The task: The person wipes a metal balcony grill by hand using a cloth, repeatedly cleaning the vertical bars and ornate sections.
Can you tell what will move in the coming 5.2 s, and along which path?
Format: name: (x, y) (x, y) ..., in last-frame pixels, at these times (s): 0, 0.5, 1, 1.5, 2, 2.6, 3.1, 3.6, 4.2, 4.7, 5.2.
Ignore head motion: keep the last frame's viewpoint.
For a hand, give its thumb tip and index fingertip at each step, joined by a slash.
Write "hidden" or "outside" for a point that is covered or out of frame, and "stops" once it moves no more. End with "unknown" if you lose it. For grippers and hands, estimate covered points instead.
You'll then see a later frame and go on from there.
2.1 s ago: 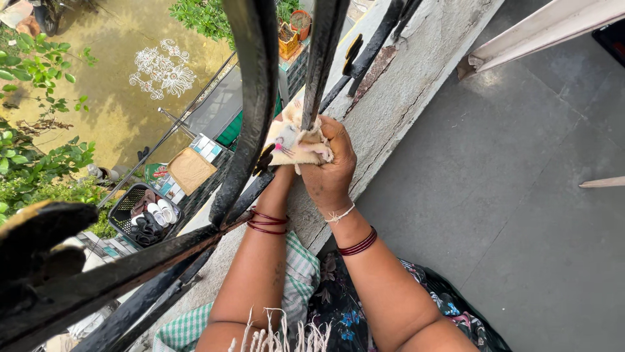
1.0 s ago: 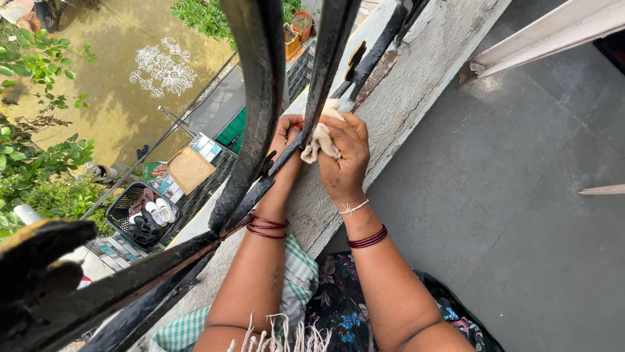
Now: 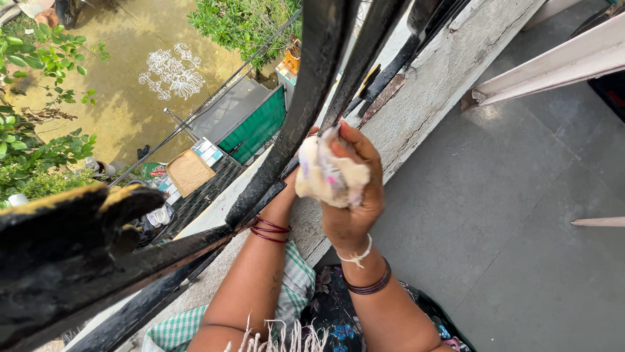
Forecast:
small cream cloth with purple and pink print: (329, 172) (313, 179) (325, 172) (336, 147) (385, 87) (341, 125) (311, 158) outside (315, 142) (288, 183) (307, 179)
left hand: (309, 136)/(314, 132) (311, 136)/(317, 134) (325, 135)/(314, 118) (314, 137)/(318, 133) (296, 151)/(303, 144) (318, 229)/(313, 218) (317, 165)/(303, 150) (329, 192)/(304, 192) (355, 168)/(352, 151) (309, 167)/(319, 142) (401, 181)/(409, 163)
right hand: (323, 175)/(336, 152) (306, 170)/(314, 161) (322, 159)/(353, 131) (331, 131)/(362, 87) (311, 72)/outside (286, 117)/(332, 45) (294, 150)/(300, 126) (345, 29)/outside (295, 138)/(296, 119) (275, 191)/(281, 157) (307, 165)/(295, 149)

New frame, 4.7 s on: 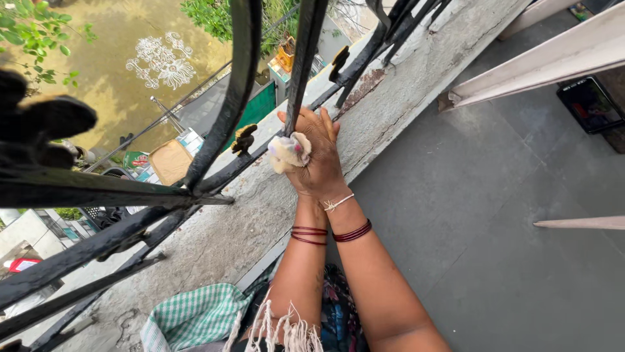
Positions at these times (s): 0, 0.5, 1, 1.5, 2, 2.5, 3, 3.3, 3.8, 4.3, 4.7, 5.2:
small cream cloth with purple and pink print: (289, 152) (307, 148) (339, 125) (415, 85) (400, 89) (392, 84) (384, 76) (378, 72) (348, 109) (364, 95) (366, 87) (343, 123)
left hand: (308, 147)/(319, 125) (391, 166)/(400, 152) (408, 177)/(404, 173) (394, 164)/(406, 154) (324, 134)/(319, 107) (345, 136)/(344, 123) (361, 133)/(353, 119) (341, 124)/(333, 105) (336, 130)/(335, 112) (333, 128)/(332, 115) (343, 133)/(340, 119) (348, 129)/(336, 119)
right hand: (277, 158)/(285, 128) (307, 137)/(299, 118) (335, 115)/(340, 101) (384, 93)/(410, 70) (391, 90)/(410, 50) unknown

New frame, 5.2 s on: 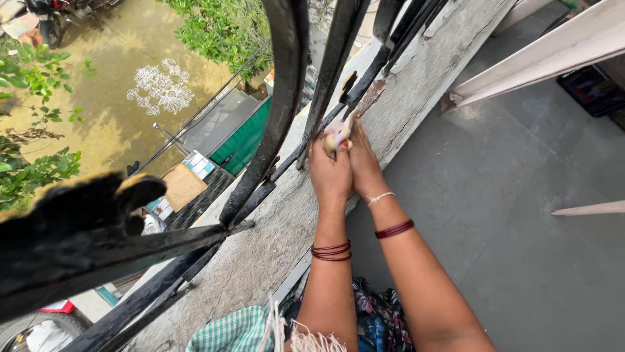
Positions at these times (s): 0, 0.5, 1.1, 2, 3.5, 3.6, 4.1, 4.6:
small cream cloth with purple and pink print: (338, 135) (379, 131) (322, 110) (303, 123) (339, 98) (333, 105) (323, 136) (311, 115)
left hand: (344, 141)/(331, 132) (347, 149)/(348, 144) (318, 168)/(310, 145) (300, 193)/(290, 176) (310, 196)/(310, 177) (315, 185)/(313, 174) (313, 179)/(303, 164) (307, 177)/(299, 160)
right hand: (340, 141)/(349, 115) (374, 130)/(377, 123) (324, 135)/(321, 119) (307, 138)/(301, 118) (333, 114)/(308, 107) (329, 118)/(312, 102) (313, 141)/(307, 122) (366, 73)/(343, 61)

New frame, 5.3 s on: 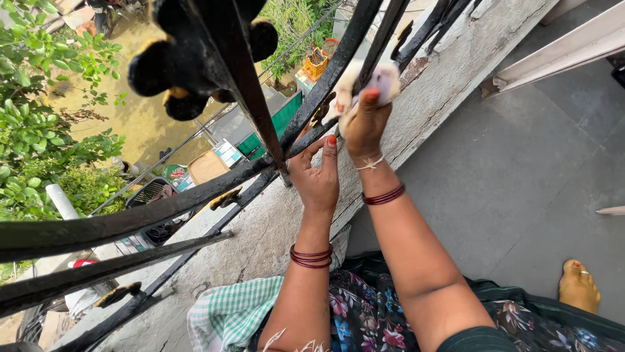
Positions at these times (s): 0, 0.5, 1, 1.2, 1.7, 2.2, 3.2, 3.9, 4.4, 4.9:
small cream cloth with purple and pink print: (365, 85) (369, 58) (353, 102) (371, 124) (348, 146) (349, 135) (342, 134) (330, 138) (315, 132) (316, 142)
left hand: (333, 138)/(323, 131) (339, 141)/(328, 123) (337, 151)/(335, 147) (345, 165)/(332, 149) (318, 147)/(320, 133) (330, 150)/(322, 136) (341, 147)/(337, 130) (306, 155)/(314, 138) (308, 144)/(310, 130) (300, 149)/(300, 135)
right hand: (380, 92)/(363, 75) (433, 2)/outside (363, 100)/(348, 89) (415, 120)/(386, 104) (357, 144)/(384, 122) (358, 141)/(370, 116) (344, 146)/(355, 124) (341, 158)/(345, 137) (335, 155)/(330, 125) (344, 150)/(347, 130)

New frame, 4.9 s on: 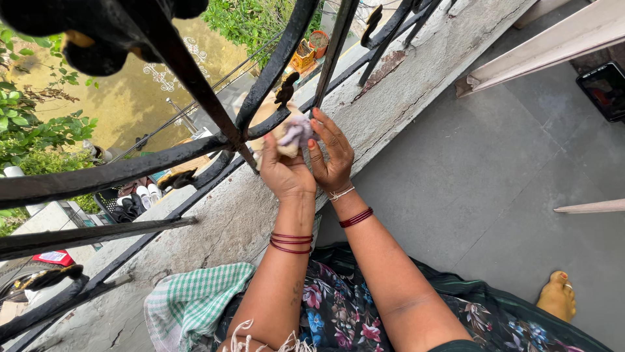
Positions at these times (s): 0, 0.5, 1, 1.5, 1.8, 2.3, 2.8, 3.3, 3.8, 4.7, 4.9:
small cream cloth with purple and pink print: (285, 129) (300, 119) (282, 140) (307, 119) (292, 139) (302, 117) (278, 138) (301, 122) (296, 135) (314, 114) (319, 104)
left hand: (267, 136)/(270, 122) (293, 123)/(292, 116) (257, 152)/(263, 133) (300, 123)/(304, 116) (270, 142)/(270, 129) (294, 123)/(296, 115) (258, 149)/(259, 131) (287, 124)/(290, 115) (288, 135)/(286, 124) (302, 128)/(294, 116) (301, 129)/(297, 116)
right hand: (310, 137)/(313, 117) (311, 128)/(318, 114) (312, 128)/(315, 119) (305, 135)/(328, 109) (310, 139)/(327, 106) (314, 132)/(322, 114) (312, 126)/(316, 117) (315, 131)/(319, 116) (299, 149)/(316, 117) (324, 111)/(316, 90) (332, 92)/(324, 81)

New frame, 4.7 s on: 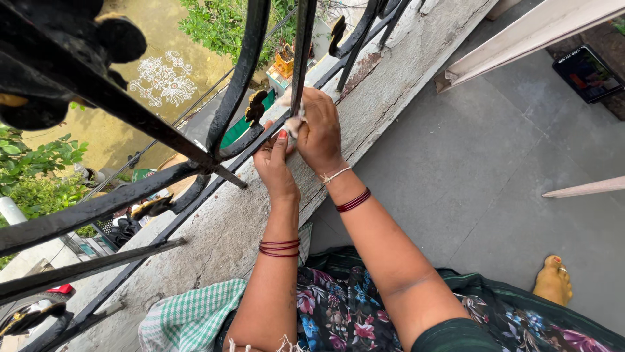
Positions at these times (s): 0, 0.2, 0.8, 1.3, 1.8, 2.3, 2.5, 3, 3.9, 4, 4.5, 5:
small cream cloth with purple and pink print: (293, 117) (296, 107) (307, 76) (321, 72) (311, 120) (380, 84) (375, 60) (352, 76) (345, 82) (342, 83) (344, 76) (327, 90)
right hand: (302, 114)/(292, 94) (310, 94)/(301, 83) (300, 107)/(294, 94) (317, 90)/(317, 66) (307, 138)/(306, 124) (381, 93)/(390, 79) (370, 68)/(378, 55) (340, 89)/(352, 74) (336, 90)/(341, 82) (334, 89)/(340, 79) (318, 101)/(310, 73) (301, 125)/(294, 101)

